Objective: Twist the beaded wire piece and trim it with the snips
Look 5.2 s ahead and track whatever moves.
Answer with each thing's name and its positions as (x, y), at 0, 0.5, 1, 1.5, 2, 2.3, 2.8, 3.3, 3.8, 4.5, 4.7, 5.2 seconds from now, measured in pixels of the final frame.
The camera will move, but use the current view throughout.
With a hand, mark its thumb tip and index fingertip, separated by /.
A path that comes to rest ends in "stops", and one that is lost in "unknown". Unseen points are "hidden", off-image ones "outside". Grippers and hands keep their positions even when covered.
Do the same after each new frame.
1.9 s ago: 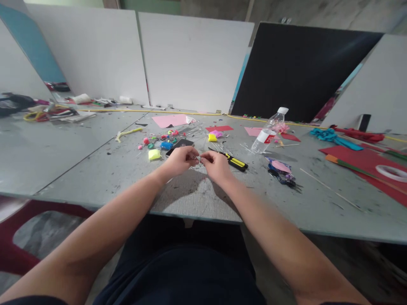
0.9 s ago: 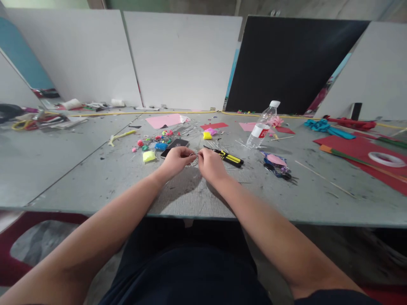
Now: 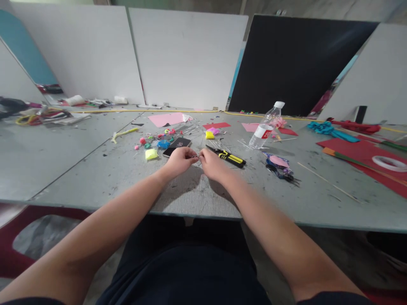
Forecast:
beaded wire piece: (198, 158) (198, 156) (198, 154) (198, 154) (196, 157) (193, 160) (190, 165) (191, 165) (195, 161) (193, 165) (194, 165) (197, 154)
right hand: (200, 157)/(198, 159) (198, 157)/(199, 160) (200, 154)/(200, 158) (200, 156)/(200, 159) (202, 153)/(199, 154) (201, 157)/(197, 159) (199, 161)/(198, 164) (200, 160)/(202, 167) (198, 158)/(201, 163) (198, 161)/(201, 166) (198, 162)/(202, 167) (201, 155)/(199, 156)

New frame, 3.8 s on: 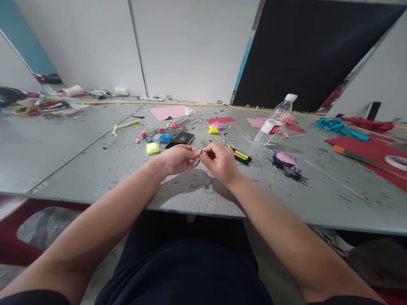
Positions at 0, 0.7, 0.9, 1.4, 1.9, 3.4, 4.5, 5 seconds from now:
beaded wire piece: (198, 157) (196, 161) (197, 161) (200, 150) (200, 149) (201, 149) (204, 151) (203, 148)
right hand: (201, 153)/(204, 158) (202, 156)/(205, 162) (201, 158)/(205, 163) (204, 151)/(202, 152) (202, 151)/(201, 153) (205, 148)/(204, 153) (207, 151)/(212, 154) (207, 147)/(207, 149)

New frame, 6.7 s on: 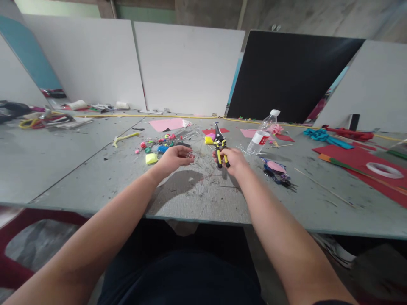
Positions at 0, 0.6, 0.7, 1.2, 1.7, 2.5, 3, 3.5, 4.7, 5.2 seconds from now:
beaded wire piece: (191, 156) (193, 167) (191, 168) (190, 172) (190, 175) (193, 174) (194, 173) (194, 178) (180, 147) (181, 142)
yellow and black snips: (220, 145) (203, 152) (205, 151) (207, 147) (207, 148) (206, 142) (206, 143) (203, 147) (207, 149) (202, 157)
left hand: (194, 161)/(192, 153) (202, 167)/(197, 166) (202, 169)/(196, 166) (200, 165)/(199, 164) (204, 171)/(199, 173) (203, 173)/(196, 175) (202, 167)/(198, 172) (202, 175)/(200, 177) (188, 147)/(182, 150) (187, 144)/(182, 143)
right hand: (219, 154)/(220, 150) (195, 158)/(200, 158) (196, 156)/(200, 156) (202, 150)/(204, 152) (199, 156)/(204, 153) (196, 158)/(208, 156) (205, 151)/(208, 151) (201, 152)/(202, 153) (201, 156)/(207, 162) (197, 163)/(205, 169)

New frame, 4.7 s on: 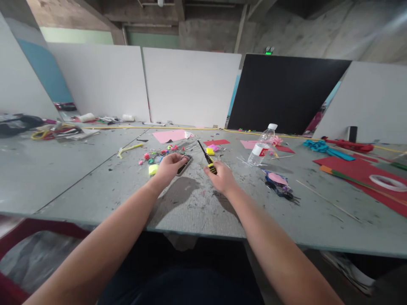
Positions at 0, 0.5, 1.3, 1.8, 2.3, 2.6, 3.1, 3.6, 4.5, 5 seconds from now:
yellow and black snips: (209, 161) (205, 169) (200, 171) (199, 171) (200, 171) (201, 171) (199, 171) (200, 171) (199, 172) (197, 167)
left hand: (191, 159)/(185, 162) (190, 156)/(185, 155) (189, 157)/(185, 156) (189, 156)/(183, 157) (189, 156)/(184, 158) (190, 156)/(185, 158) (190, 156)/(184, 159) (191, 157)/(185, 159) (187, 154)/(181, 153) (188, 158)/(181, 152)
right hand: (204, 167)/(210, 174) (199, 174)/(208, 180) (194, 179)/(202, 187) (193, 179)/(204, 186) (195, 178)/(204, 187) (196, 178)/(203, 187) (195, 178)/(203, 188) (197, 179)/(204, 188) (202, 188)/(195, 182) (202, 185)/(195, 174)

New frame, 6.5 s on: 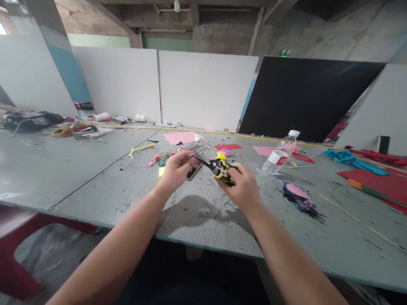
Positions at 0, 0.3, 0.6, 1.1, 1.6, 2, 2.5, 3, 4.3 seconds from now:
beaded wire piece: (192, 157) (194, 171) (196, 197) (202, 190) (206, 181) (206, 179) (203, 178) (201, 178) (223, 206)
yellow and black snips: (219, 169) (228, 181) (231, 204) (236, 199) (243, 192) (238, 192) (233, 191) (232, 186) (232, 182)
left hand: (200, 159)/(198, 158) (195, 172)/(201, 172) (193, 194)/(208, 198) (203, 186)/(214, 192) (209, 179)/(218, 184) (209, 179)/(213, 181) (211, 180)/(213, 177) (212, 179)/(212, 181) (229, 210)/(225, 214)
right hand: (217, 177)/(224, 179) (224, 188)/(233, 190) (228, 209)/(237, 213) (234, 205)/(244, 210) (240, 198)/(251, 205) (240, 197)/(242, 183) (233, 198)/(237, 196) (226, 194)/(230, 199) (223, 193)/(235, 201)

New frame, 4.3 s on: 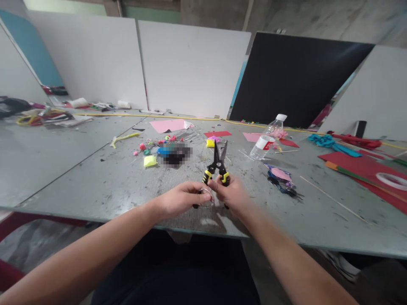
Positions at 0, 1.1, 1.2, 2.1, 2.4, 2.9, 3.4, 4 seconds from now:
beaded wire piece: (206, 193) (190, 171) (190, 172) (189, 174) (189, 174) (188, 174) (188, 175) (187, 180)
yellow and black snips: (217, 169) (217, 180) (217, 183) (216, 184) stops
left hand: (211, 196)/(209, 201) (190, 168)/(195, 168) (190, 169)/(196, 169) (190, 172)/(193, 181) (189, 173)/(194, 181) (188, 172)/(193, 181) (187, 173)/(191, 183) (187, 176)/(191, 185)
right hand: (207, 181)/(220, 188) (221, 193)/(221, 191) stops

